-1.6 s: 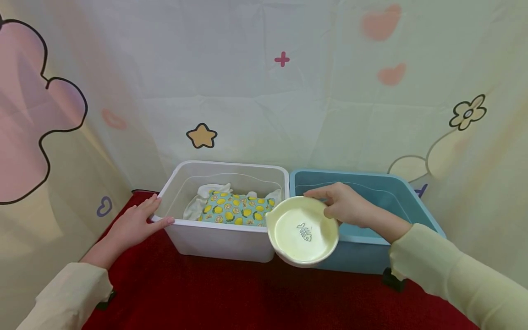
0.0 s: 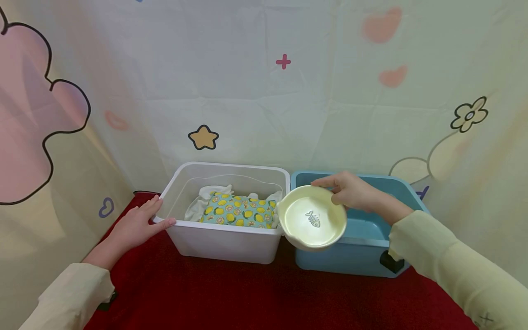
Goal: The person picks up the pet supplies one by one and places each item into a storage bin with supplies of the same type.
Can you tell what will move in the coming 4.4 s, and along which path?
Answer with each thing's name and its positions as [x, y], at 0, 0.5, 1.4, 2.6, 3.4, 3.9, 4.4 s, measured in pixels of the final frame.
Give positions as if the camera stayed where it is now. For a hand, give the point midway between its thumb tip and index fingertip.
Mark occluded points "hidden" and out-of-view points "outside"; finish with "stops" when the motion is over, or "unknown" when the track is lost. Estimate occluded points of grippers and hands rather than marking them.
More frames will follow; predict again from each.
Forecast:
cream cat-ear pet bowl with fish print: [313, 218] [314, 215] [320, 206] [329, 195] [334, 193] [338, 195] [342, 196]
right hand: [322, 192] [324, 190] [330, 182] [339, 174] [345, 173] [348, 175] [351, 177]

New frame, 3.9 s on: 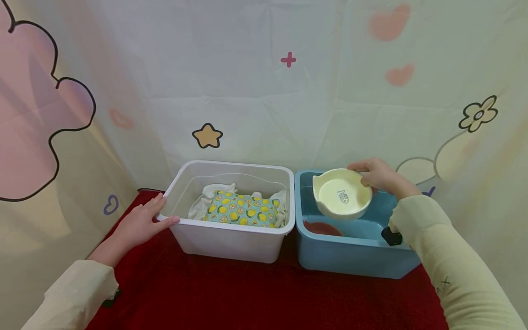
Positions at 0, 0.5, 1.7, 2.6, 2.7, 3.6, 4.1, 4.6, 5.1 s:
cream cat-ear pet bowl with fish print: [342, 194] [347, 195] [354, 199] [358, 202] stops
right hand: [353, 175] [356, 177] [363, 180] [367, 182] stops

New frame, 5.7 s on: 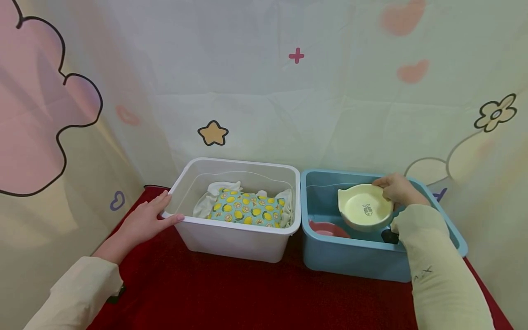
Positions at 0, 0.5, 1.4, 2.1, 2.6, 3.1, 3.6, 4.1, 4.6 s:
cream cat-ear pet bowl with fish print: [366, 208] [368, 211] [368, 214] [369, 216] [369, 218] stops
right hand: [375, 189] [378, 192] [378, 194] [377, 195] [376, 195] [374, 196] [373, 197] stops

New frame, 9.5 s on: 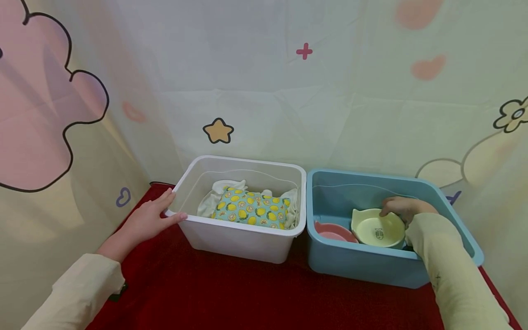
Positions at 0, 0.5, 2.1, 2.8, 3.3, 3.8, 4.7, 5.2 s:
right hand: [376, 206] [376, 207] [377, 212] [372, 210] [377, 203] [382, 200] [389, 192] [389, 190]

